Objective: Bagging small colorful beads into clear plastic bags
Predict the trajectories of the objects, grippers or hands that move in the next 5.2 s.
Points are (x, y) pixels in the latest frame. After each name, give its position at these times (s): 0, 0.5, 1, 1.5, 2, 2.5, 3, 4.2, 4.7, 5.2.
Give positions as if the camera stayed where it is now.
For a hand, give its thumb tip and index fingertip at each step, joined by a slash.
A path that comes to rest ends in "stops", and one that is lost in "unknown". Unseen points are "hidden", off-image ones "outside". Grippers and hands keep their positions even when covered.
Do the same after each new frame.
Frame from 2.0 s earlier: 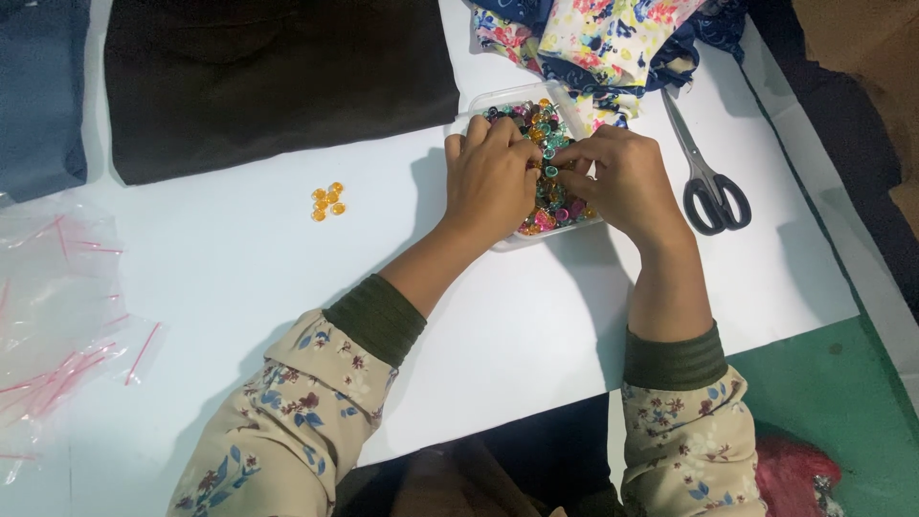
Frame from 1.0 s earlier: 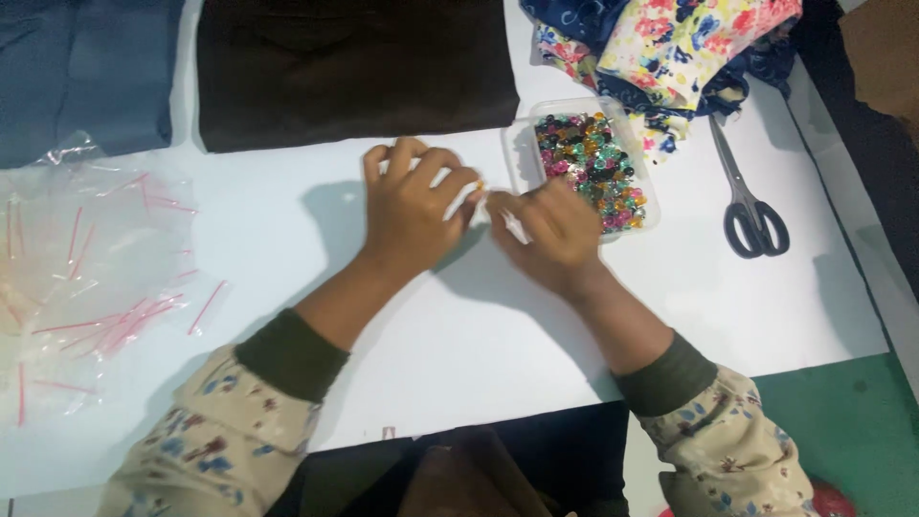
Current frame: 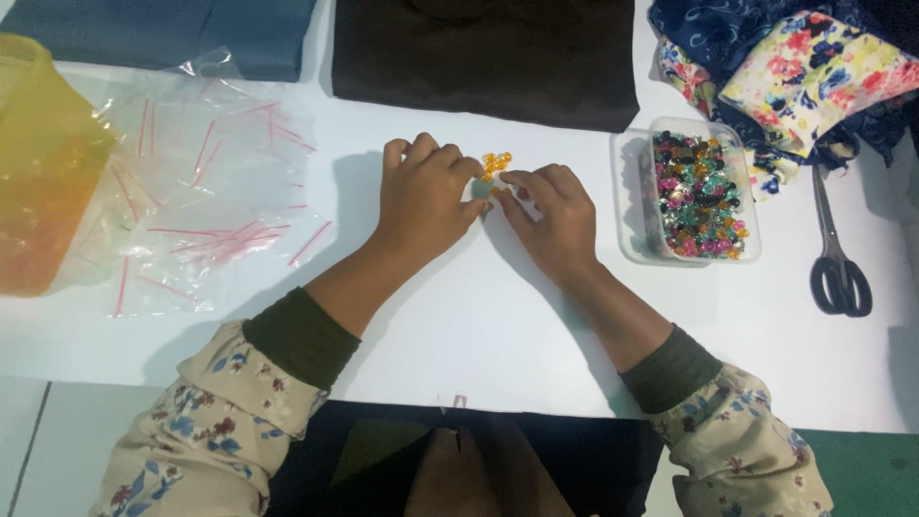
small clear zip bag with red seal: hidden hidden (204, 155) (206, 120) (414, 111) (442, 143) (445, 161) (434, 200) (428, 209) (439, 186)
left hand: (477, 200)/(475, 178) (220, 134)/(206, 114) (213, 164)/(203, 145) (176, 111)/(144, 72) (409, 108)/(395, 83) (439, 124)/(435, 123) (447, 156)/(427, 158) (458, 237)/(471, 171) (462, 232)/(469, 169) (469, 216)/(465, 154)
right hand: (506, 191)/(505, 176) (328, 201)/(328, 193) (250, 183)/(243, 159) (261, 141)/(251, 134) (424, 167)/(409, 150) (449, 168)/(446, 159) (469, 169)/(461, 148) (455, 207)/(448, 208) (469, 204)/(444, 188) (516, 166)/(501, 151)

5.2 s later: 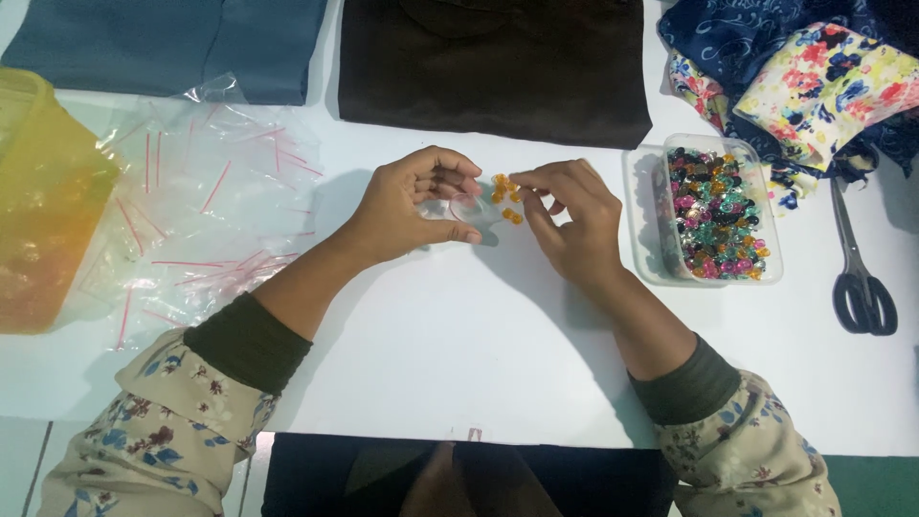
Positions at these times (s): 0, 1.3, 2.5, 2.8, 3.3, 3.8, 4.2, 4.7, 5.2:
orange bead: (517, 218) (497, 203) hidden hidden hidden hidden hidden hidden hidden
left hand: (481, 243)/(476, 179) (498, 245)/(493, 176) (496, 242)/(490, 176) (497, 242)/(490, 177) (487, 223)/(476, 164) (488, 225)/(476, 159) (490, 232)/(480, 160) (494, 239)/(487, 163) (496, 242)/(492, 171)
right hand: (528, 190)/(513, 175) (499, 207)/(501, 191) (498, 210)/(499, 201) (489, 217)/(484, 208) (506, 208)/(494, 189) (502, 217)/(496, 206) (504, 212)/(499, 202) (489, 214)/(479, 205) (479, 231)/(478, 222)

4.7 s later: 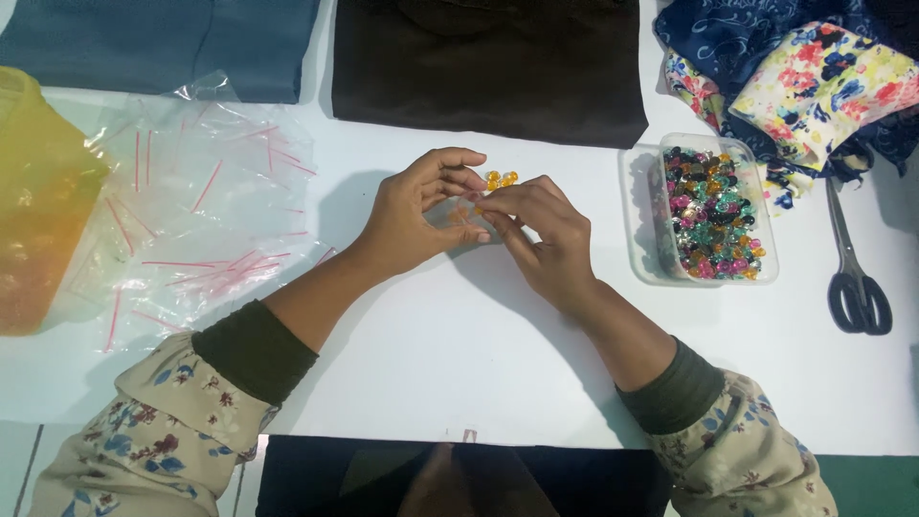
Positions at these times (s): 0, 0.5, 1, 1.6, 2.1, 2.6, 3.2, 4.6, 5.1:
small clear zip bag with red seal: (455, 215) (457, 215) (456, 210) (450, 198) (451, 199) (459, 203) (448, 195) (459, 208) (454, 200)
left hand: (490, 239)/(482, 163) (492, 243)/(487, 171) (488, 246)/(489, 192) (481, 219)/(475, 170) (480, 221)/(476, 167) (491, 229)/(484, 165) (483, 215)/(471, 156) (490, 231)/(483, 162) (487, 222)/(475, 158)
right hand: (485, 214)/(474, 205) (475, 231)/(474, 222) (480, 232)/(477, 223) (511, 201)/(505, 174) (512, 190)/(512, 168) (499, 194)/(498, 173) (502, 207)/(495, 197) (495, 198)/(483, 185) (508, 195)/(496, 182)

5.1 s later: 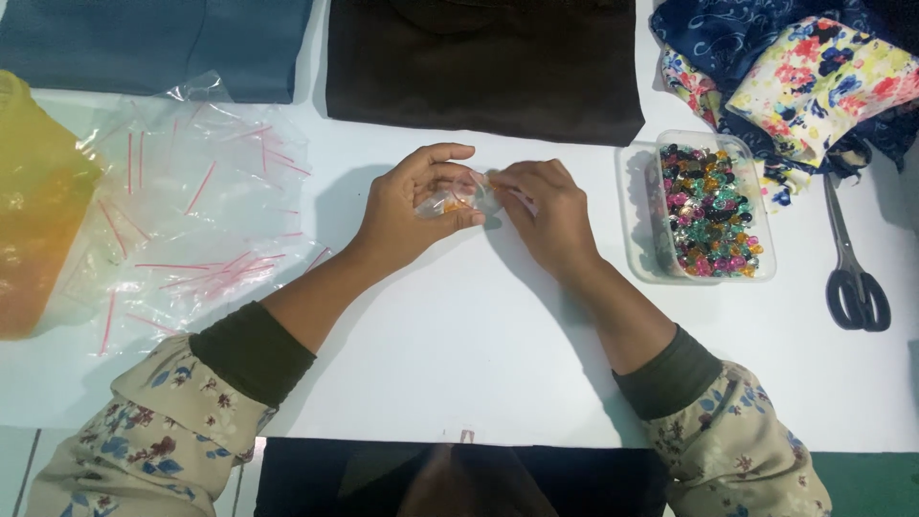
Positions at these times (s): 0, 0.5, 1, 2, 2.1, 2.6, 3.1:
right hand: (504, 192)/(492, 179) (493, 186)/(487, 179) (498, 182)/(489, 170) (477, 181)/(470, 160) (497, 162)/(484, 143) (492, 188)/(484, 172) (500, 168)/(473, 156)

